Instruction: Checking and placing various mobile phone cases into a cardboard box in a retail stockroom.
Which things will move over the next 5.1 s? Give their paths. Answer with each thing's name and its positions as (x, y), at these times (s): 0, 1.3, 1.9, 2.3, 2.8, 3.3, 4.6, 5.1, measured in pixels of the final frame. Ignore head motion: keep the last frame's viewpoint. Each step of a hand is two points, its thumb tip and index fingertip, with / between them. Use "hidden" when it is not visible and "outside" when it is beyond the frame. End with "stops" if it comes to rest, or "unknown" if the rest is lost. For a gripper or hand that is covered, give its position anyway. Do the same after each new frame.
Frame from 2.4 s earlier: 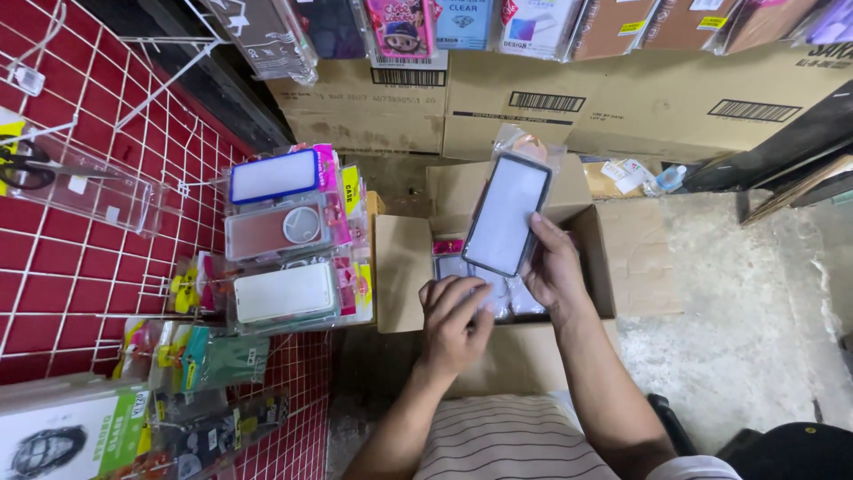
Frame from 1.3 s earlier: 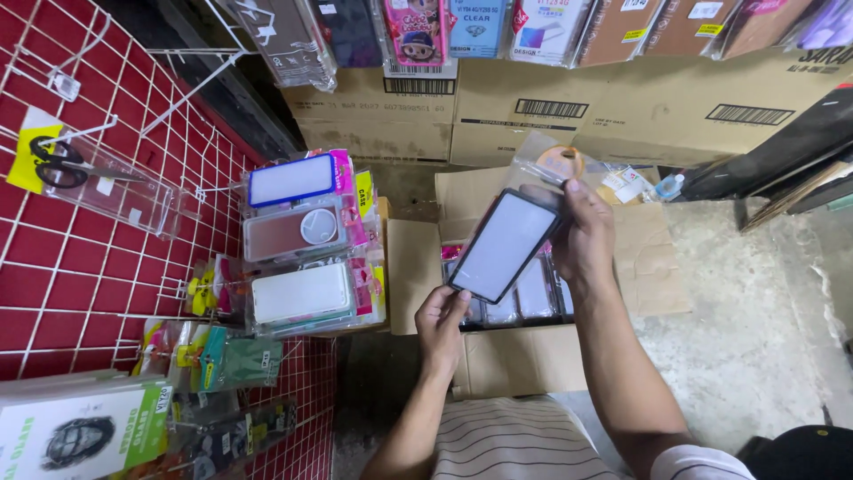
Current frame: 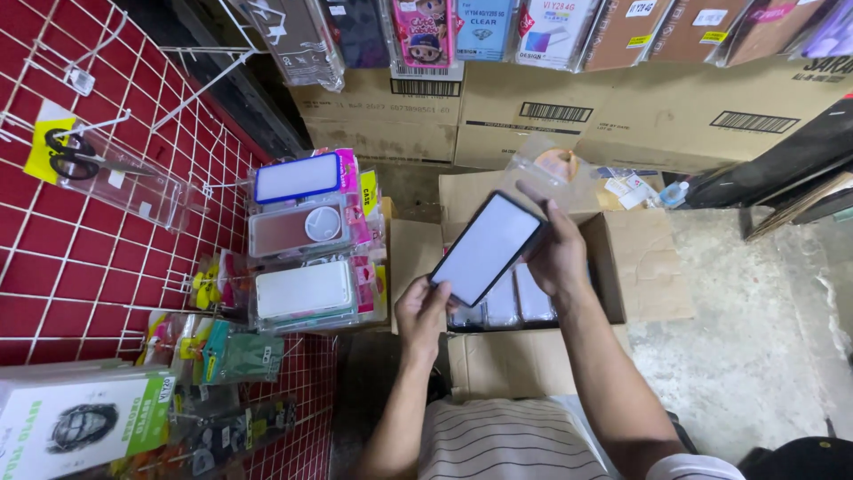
black-rimmed phone case in clear bag: (486, 248) (399, 256) (294, 295) (296, 295) (304, 293) (294, 292) (327, 296) (327, 296)
clear bag with pink 'pro cam case' header: hidden hidden (497, 286) (497, 286) (497, 286) (497, 286) (539, 296) (541, 297)
left hand: (447, 286)/(447, 279) (360, 288)/(349, 279) (246, 315)/(224, 310) (252, 312)/(233, 306) (259, 310)/(237, 300) (260, 300)/(230, 288) (527, 313)/(516, 300) (532, 312)/(523, 301)
right hand: (552, 203)/(519, 188) (452, 245)/(451, 222) (338, 286)/(347, 286) (334, 287)/(346, 281) (341, 285)/(348, 267) (367, 274)/(377, 244) (555, 318)/(562, 294) (559, 311)/(563, 293)

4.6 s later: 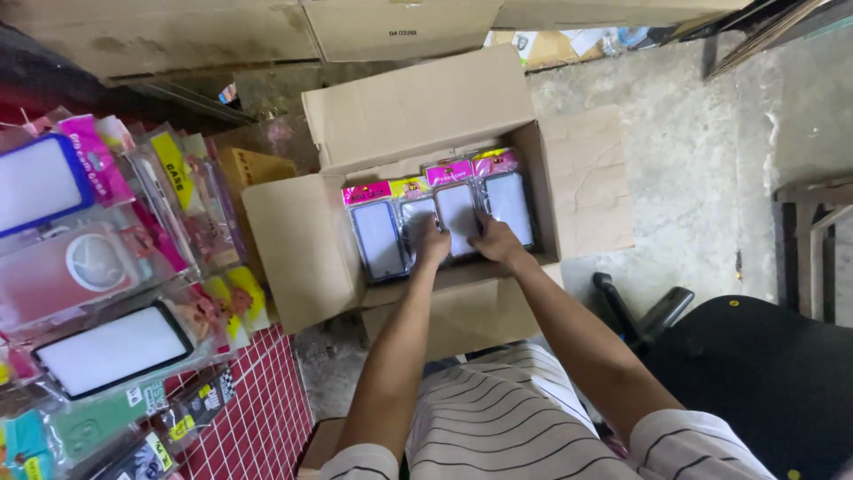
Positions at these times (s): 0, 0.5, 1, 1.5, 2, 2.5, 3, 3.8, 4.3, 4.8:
brown-rimmed phone case: (457, 219) (459, 219) (464, 220) (430, 220) (387, 228) (399, 213) (386, 233) (363, 274) (346, 273) (331, 298)
clear bag with pink 'pro cam case' header: (456, 209) (458, 210) (464, 209) (432, 203) (391, 206) (406, 191) (395, 205) (381, 227) (360, 190) (405, 170)
left hand: (445, 228)/(433, 214) (451, 227)/(440, 215) (443, 228)/(437, 208) (439, 308)/(431, 284) (391, 348)/(392, 348) (353, 357)/(347, 339) (360, 297)/(362, 281) (352, 307)/(353, 295) (333, 309)/(330, 289) (307, 342)/(309, 324)
right hand: (469, 241)/(478, 208) (474, 230)/(480, 206) (470, 215)/(459, 208) (451, 206)/(434, 199) (419, 199)/(401, 196) (442, 198)/(404, 187) (421, 235)/(396, 213) (438, 200)/(404, 164) (396, 196)/(371, 176) (436, 179)/(414, 130)

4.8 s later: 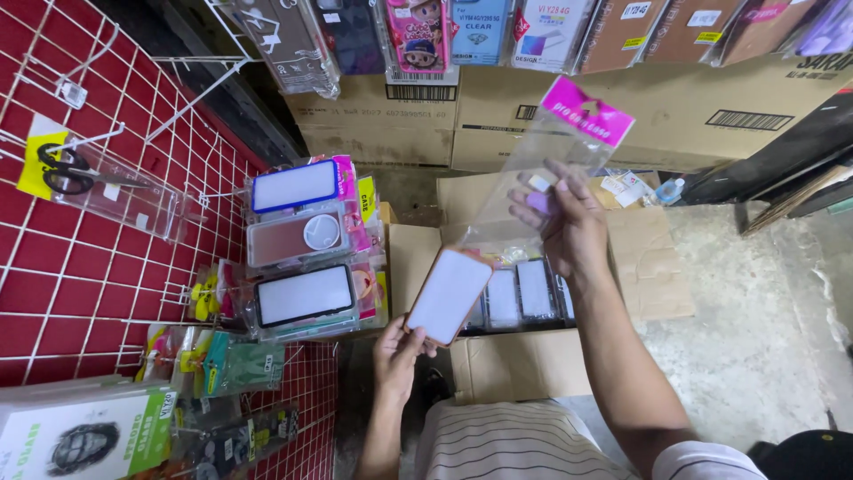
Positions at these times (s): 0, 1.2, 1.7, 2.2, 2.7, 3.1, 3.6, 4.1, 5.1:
brown-rimmed phone case: (448, 296) (471, 235) (383, 272) (298, 298) (296, 295) (301, 296) (315, 298) stops
clear bag with pink 'pro cam case' header: (546, 173) (475, 216) (392, 257) (314, 294) (311, 292) (316, 293) (327, 296) stops
blue-rimmed phone case in pink-header bag: (459, 292) (459, 292) (459, 292) (459, 292) (459, 292) (459, 292) (459, 292) (459, 292) (484, 307)
left hand: (421, 330)/(423, 319) (441, 285)/(434, 271) (352, 317)/(340, 306) (252, 305)/(234, 300) (252, 296)/(238, 293) (255, 296)/(229, 288) (287, 275)/(256, 260) (465, 251)/(449, 228) (484, 321)/(463, 296)
right hand: (563, 182)/(548, 160) (490, 231)/(479, 216) (420, 230)/(418, 207) (341, 292)/(351, 278) (343, 290)/(348, 270) (347, 288)/(365, 259) (368, 275)/(381, 234) (507, 261)/(528, 227) (495, 316)/(500, 307)

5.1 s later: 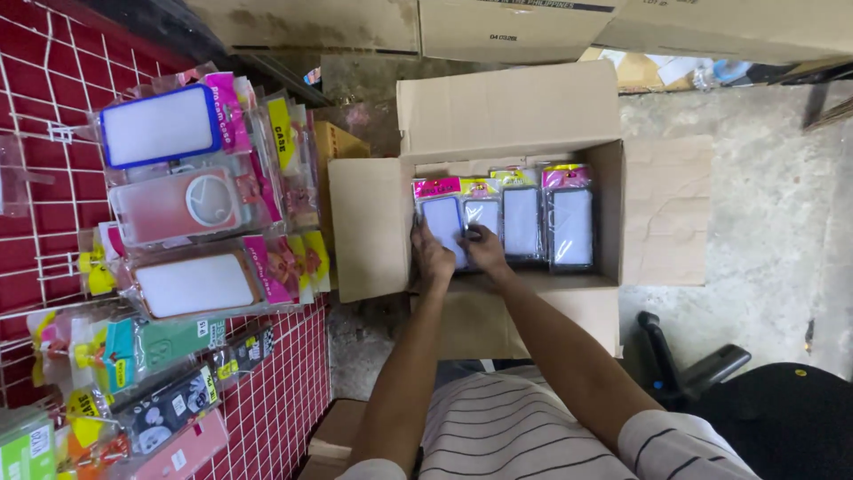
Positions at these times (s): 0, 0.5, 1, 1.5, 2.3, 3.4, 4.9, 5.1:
blue-rimmed phone case in pink-header bag: (444, 232) (463, 230) (456, 239) (437, 269) (422, 245) (392, 284) (400, 274) (407, 267)
left hand: (443, 246)/(422, 218) (449, 236)/(437, 211) (452, 294)/(448, 263) (429, 338)/(432, 335) (391, 282)/(394, 266) (375, 282)/(374, 270) (367, 277)/(367, 256) (376, 277)/(371, 247)
right hand: (458, 239)/(467, 226) (473, 233)/(470, 223) (483, 225)/(475, 206) (474, 237)/(466, 218) (455, 255)/(448, 234) (487, 211)/(474, 176) (515, 201)/(480, 162) (530, 205)/(476, 177)

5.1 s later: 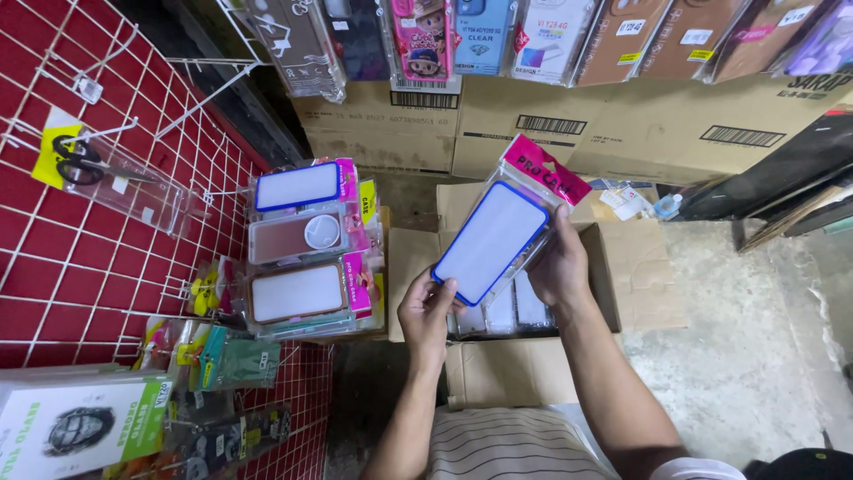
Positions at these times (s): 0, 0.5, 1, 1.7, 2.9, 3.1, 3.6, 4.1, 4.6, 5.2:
blue-rimmed phone case in pink-header bag: (490, 244) (495, 243) (473, 243) (300, 226) (270, 228) stops
rose-gold phone case in yellow-header bag: (458, 298) (458, 298) (458, 298) (458, 298) (458, 298) (458, 298) (458, 298) (458, 298) (473, 319) (483, 320)
left hand: (452, 281)/(446, 264) (456, 287)/(425, 253) (434, 291)/(420, 276) (271, 277)/(271, 273) (251, 260)/(247, 266) (246, 255)/(239, 260) (293, 209)/(278, 201) (482, 243)/(472, 231) (488, 326)/(463, 309) (488, 325)/(475, 317)
right hand: (564, 206)/(526, 198) (519, 225)/(516, 207) (498, 218)/(499, 196) (317, 178)/(319, 168) (282, 183)/(281, 172) (283, 180)/(279, 155) (336, 193)/(333, 163) (526, 239)/(535, 217) (544, 307)/(550, 287) (516, 325)/(523, 309)

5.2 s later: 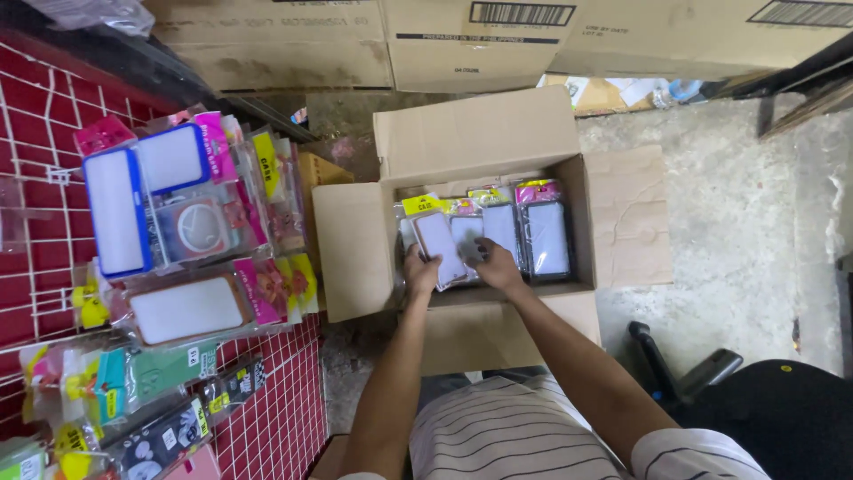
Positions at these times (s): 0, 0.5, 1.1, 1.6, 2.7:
rose-gold phone case in yellow-header bag: (439, 248) (447, 233) (434, 236) (425, 223) (426, 248)
left hand: (442, 256)/(429, 246) (440, 248)/(406, 217) (429, 319)/(426, 319) (383, 311)/(381, 292) (397, 278)/(396, 267)
right hand: (466, 261)/(477, 240) (461, 239)/(455, 223) (458, 230)/(454, 212) (464, 217)/(451, 196) (530, 181)/(519, 188)

